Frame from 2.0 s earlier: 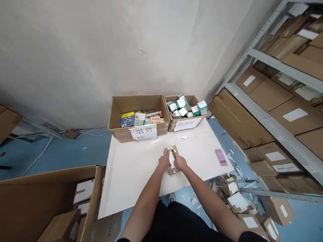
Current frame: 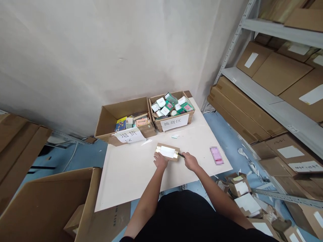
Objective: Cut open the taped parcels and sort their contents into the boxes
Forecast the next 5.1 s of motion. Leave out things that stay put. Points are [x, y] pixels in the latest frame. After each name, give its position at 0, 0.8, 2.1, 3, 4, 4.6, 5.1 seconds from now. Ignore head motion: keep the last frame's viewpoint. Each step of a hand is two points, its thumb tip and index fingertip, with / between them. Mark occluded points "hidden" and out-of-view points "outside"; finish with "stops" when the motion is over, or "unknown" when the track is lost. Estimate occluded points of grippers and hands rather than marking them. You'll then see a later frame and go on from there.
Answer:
small cardboard parcel with white label: [168, 152] [168, 152] [167, 152] [166, 152] [150, 158] stops
yellow and black utility knife: [182, 155] [184, 153] [184, 158] [176, 150] [167, 152] [167, 160] [169, 163]
left hand: [168, 158]/[159, 152] [175, 156]/[172, 148] [174, 156]/[172, 148] [162, 156]/[158, 151] [155, 161]/[152, 155] [158, 158]/[153, 153] [158, 159]/[153, 153]
right hand: [187, 160]/[181, 154] [184, 154]/[183, 151] [184, 160]/[183, 156] [171, 153]/[176, 149] [166, 148]/[167, 150] [163, 153]/[164, 159] [163, 159]/[167, 163]

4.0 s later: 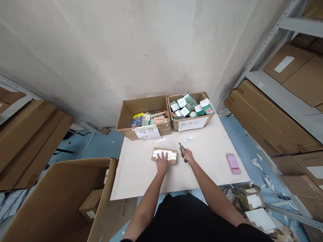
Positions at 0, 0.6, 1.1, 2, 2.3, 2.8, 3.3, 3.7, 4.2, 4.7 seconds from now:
small cardboard parcel with white label: [165, 155] [165, 155] [165, 155] [170, 156] [160, 156] [157, 155] [150, 159] [153, 159] stops
yellow and black utility knife: [183, 152] [181, 160] [184, 163] [177, 153] [173, 158] [168, 162] [160, 166] [151, 153] [148, 153] [157, 169]
left hand: [170, 160]/[167, 153] [172, 157]/[167, 151] [172, 158]/[167, 151] [169, 166]/[167, 159] [152, 162]/[151, 160] [156, 167]/[155, 161] [151, 165]/[148, 152] stops
right hand: [181, 148]/[182, 150] [178, 153]/[179, 158] [178, 159]/[181, 163] [175, 152]/[175, 153] [171, 153]/[172, 155] [164, 156]/[166, 158] [157, 160]/[159, 162] [151, 157]/[151, 149] [148, 157]/[149, 149] [156, 175]/[156, 165]

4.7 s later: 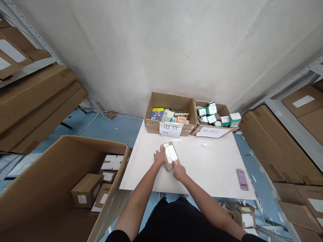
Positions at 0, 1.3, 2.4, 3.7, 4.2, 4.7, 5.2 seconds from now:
small cardboard parcel with white label: [171, 155] hidden [178, 158] stops
yellow and black utility knife: [174, 166] [196, 167] [198, 170] [197, 154] [193, 161] [197, 169] [209, 165]
right hand: [172, 172]/[172, 162] [193, 161]/[193, 165] [196, 166]/[193, 171] [193, 151]/[193, 154] [190, 160]/[190, 163] [194, 166]/[194, 170] [209, 166]/[216, 165]

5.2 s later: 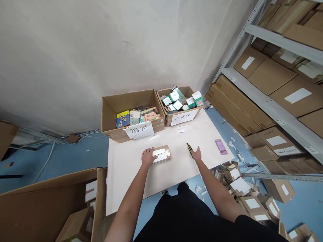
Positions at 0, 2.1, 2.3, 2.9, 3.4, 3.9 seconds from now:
small cardboard parcel with white label: [159, 155] [164, 159] [165, 159] [167, 158] [168, 159] [159, 152]
left hand: [156, 156]/[154, 148] [152, 160]/[150, 155] [159, 165]/[163, 164] [167, 165]/[170, 167] [171, 177]/[170, 169] [158, 169]/[159, 169]
right hand: [191, 150]/[197, 146] [172, 154]/[176, 148] [170, 157]/[169, 153] [170, 152]/[168, 140] [169, 156]/[168, 141] [162, 159]/[159, 151]

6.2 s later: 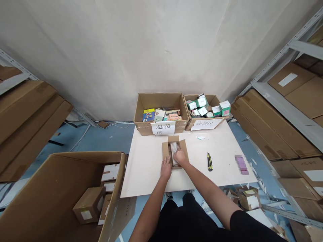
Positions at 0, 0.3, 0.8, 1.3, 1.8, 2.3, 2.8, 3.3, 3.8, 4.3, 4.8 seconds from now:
small cardboard parcel with white label: [175, 152] [175, 152] [174, 153] [154, 153] stops
flat yellow and white packet: hidden hidden hidden [179, 152] [181, 155] [181, 153] [191, 156] [188, 158] [186, 157] [186, 158] [188, 144]
translucent plastic wrap: [174, 151] [174, 151] [175, 147] [178, 151] [181, 153] [183, 150] [193, 154] [190, 156] [189, 154] [195, 155] hidden
left hand: [170, 168]/[172, 168] [170, 168]/[173, 165] [170, 168]/[172, 166] [149, 169]/[152, 169] [161, 169]/[165, 163] [176, 168]/[178, 159] [174, 170]/[175, 161] [172, 171]/[172, 162] [180, 164]/[180, 160] [183, 162]/[183, 160] [189, 150]/[187, 147]
right hand: [175, 154]/[175, 152] [171, 154]/[176, 153] [175, 157]/[171, 148] [187, 153]/[185, 145] [182, 167]/[178, 158] [186, 164]/[182, 152] [201, 163]/[203, 155] [192, 167]/[191, 157] [195, 169]/[191, 159] [197, 166]/[198, 159] [203, 148]/[201, 143]

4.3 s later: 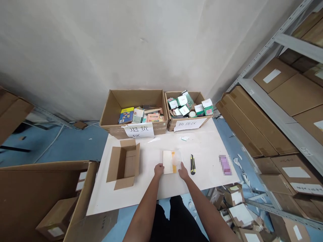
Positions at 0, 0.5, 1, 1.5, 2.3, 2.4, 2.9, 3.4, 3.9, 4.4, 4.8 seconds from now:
flat yellow and white packet: [169, 162] [170, 148] [179, 133] [178, 129] [166, 126] [163, 125] [129, 110] [128, 120] stops
translucent plastic wrap: [177, 159] hidden hidden hidden hidden hidden hidden hidden [170, 159] [170, 161] [156, 155]
left hand: [164, 167]/[165, 165] [167, 157]/[165, 153] [181, 146]/[175, 138] [191, 146]/[180, 132] [172, 142]/[166, 132] [162, 139]/[157, 130] [105, 114]/[101, 107] [117, 135]/[115, 128] [159, 168]/[157, 161] [169, 179]/[170, 166] [134, 176]/[137, 168]
right hand: [180, 170]/[182, 162] [183, 153]/[182, 146] [200, 145]/[194, 135] [201, 141]/[198, 129] [185, 136]/[184, 125] [178, 134]/[177, 126] [137, 111]/[139, 104] [149, 130]/[150, 123] [180, 162]/[179, 154] [172, 167]/[170, 165] [158, 160]/[161, 153]

